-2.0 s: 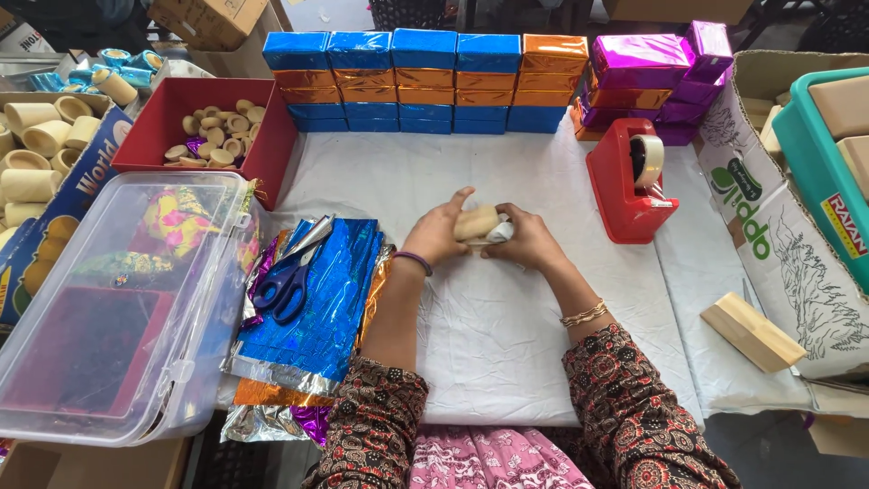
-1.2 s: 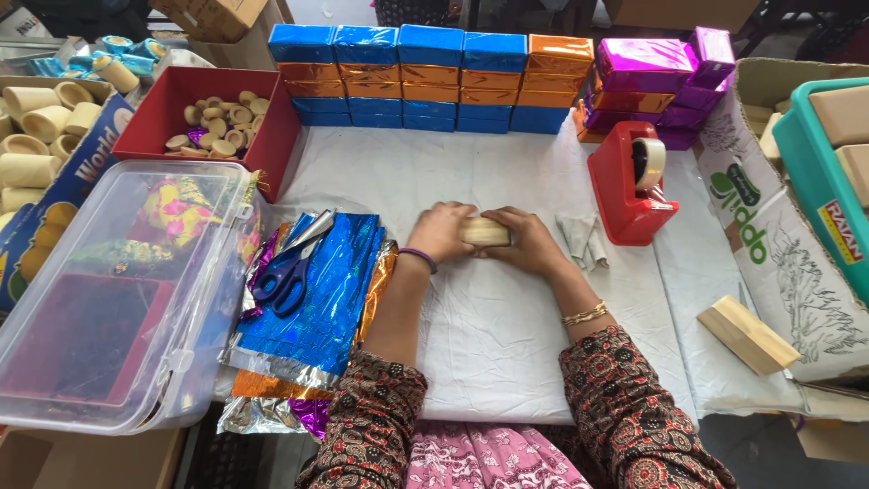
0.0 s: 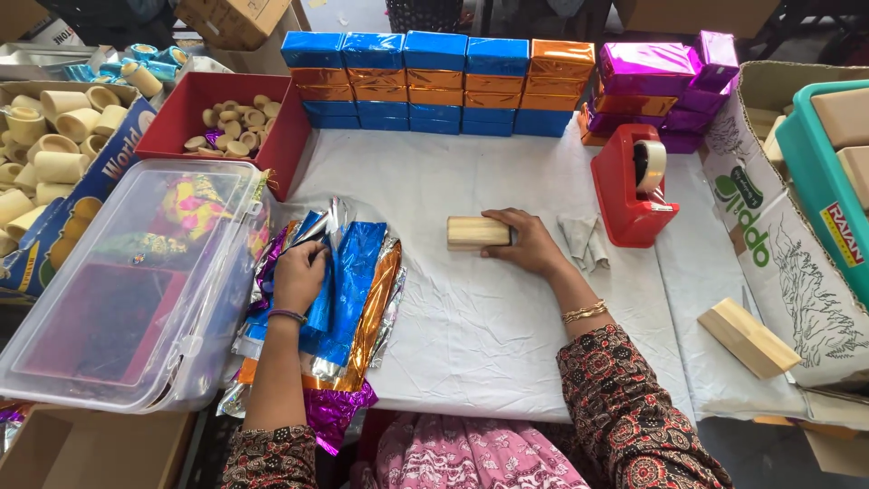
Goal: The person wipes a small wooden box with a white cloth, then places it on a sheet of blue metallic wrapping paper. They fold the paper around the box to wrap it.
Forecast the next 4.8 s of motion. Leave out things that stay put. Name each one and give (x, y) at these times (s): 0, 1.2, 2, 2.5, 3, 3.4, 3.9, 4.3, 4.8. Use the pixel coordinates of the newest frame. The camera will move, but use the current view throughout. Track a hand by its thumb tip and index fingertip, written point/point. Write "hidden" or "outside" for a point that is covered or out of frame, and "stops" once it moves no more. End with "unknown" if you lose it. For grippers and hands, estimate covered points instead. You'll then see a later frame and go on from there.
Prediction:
small wooden box: (478, 232) (478, 233) (477, 233) (477, 233) (479, 235) (497, 213) (505, 207) (509, 206) (597, 165)
blue metallic wrapping sheet with silver back: (315, 278) (318, 277) (313, 256) (306, 244) (331, 205) (439, 279) (472, 279) (471, 285) (512, 240)
left hand: (328, 249)/(325, 250) (321, 246)/(319, 248) (300, 225)/(307, 227) (301, 231)/(298, 228) (339, 215)/(342, 198) (497, 281)/(486, 254) (516, 286)/(497, 237) (536, 298)/(516, 248) (492, 212)/(517, 213)
right hand: (483, 255)/(482, 214) (482, 260)/(482, 213) (482, 259)/(482, 212) (482, 259)/(481, 213) (482, 256)/(487, 216) (504, 232)/(516, 206) (509, 222)/(526, 195) (513, 223)/(530, 201) (599, 183)/(590, 169)

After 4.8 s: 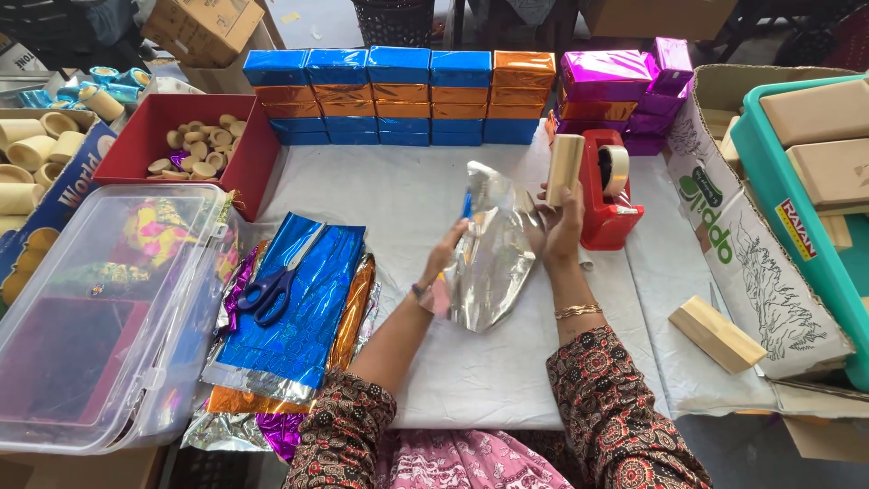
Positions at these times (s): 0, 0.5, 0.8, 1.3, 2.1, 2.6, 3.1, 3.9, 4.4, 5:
small wooden box: (565, 170) (464, 223) (466, 220) (469, 203) (462, 236) (472, 253) (468, 252) (463, 248) (456, 246) (456, 238)
blue metallic wrapping sheet with silver back: (486, 247) (431, 261) (427, 243) (428, 249) (458, 251) (461, 255) (462, 256) (457, 251) (456, 243) (452, 231)
left hand: (466, 220)/(491, 220) (419, 210)/(395, 188) (432, 276)/(425, 271) (501, 280)/(473, 230) (451, 249)/(451, 202) (455, 264)/(467, 232) (433, 228)/(432, 206) (452, 266)/(459, 230) (461, 306)/(460, 292) (462, 229)/(465, 224)
right hand: (567, 188)/(558, 174) (473, 243)/(481, 210) (474, 241)/(485, 208) (481, 225)/(488, 191) (477, 237)/(479, 199) (507, 226)/(498, 200) (510, 224)/(522, 192) (493, 232)/(498, 205) (489, 221)/(497, 196) (478, 261)/(481, 244)

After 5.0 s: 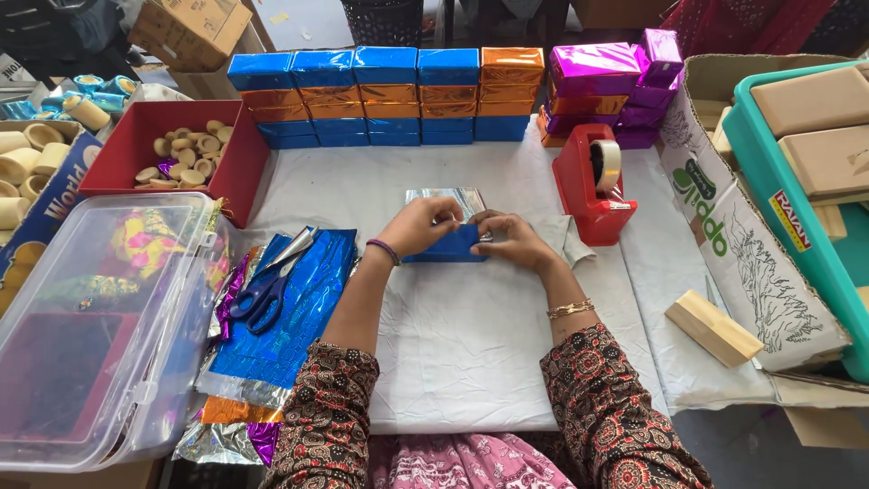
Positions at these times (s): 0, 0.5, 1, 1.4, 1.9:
left hand: (455, 227)/(457, 222) (435, 245)/(433, 235) (436, 241)/(436, 231) (439, 241)/(435, 234) (436, 230)/(431, 227)
right hand: (472, 258)/(475, 241) (469, 277)/(449, 215) (486, 263)/(479, 238) (471, 245)/(470, 212) (469, 227)/(468, 224)

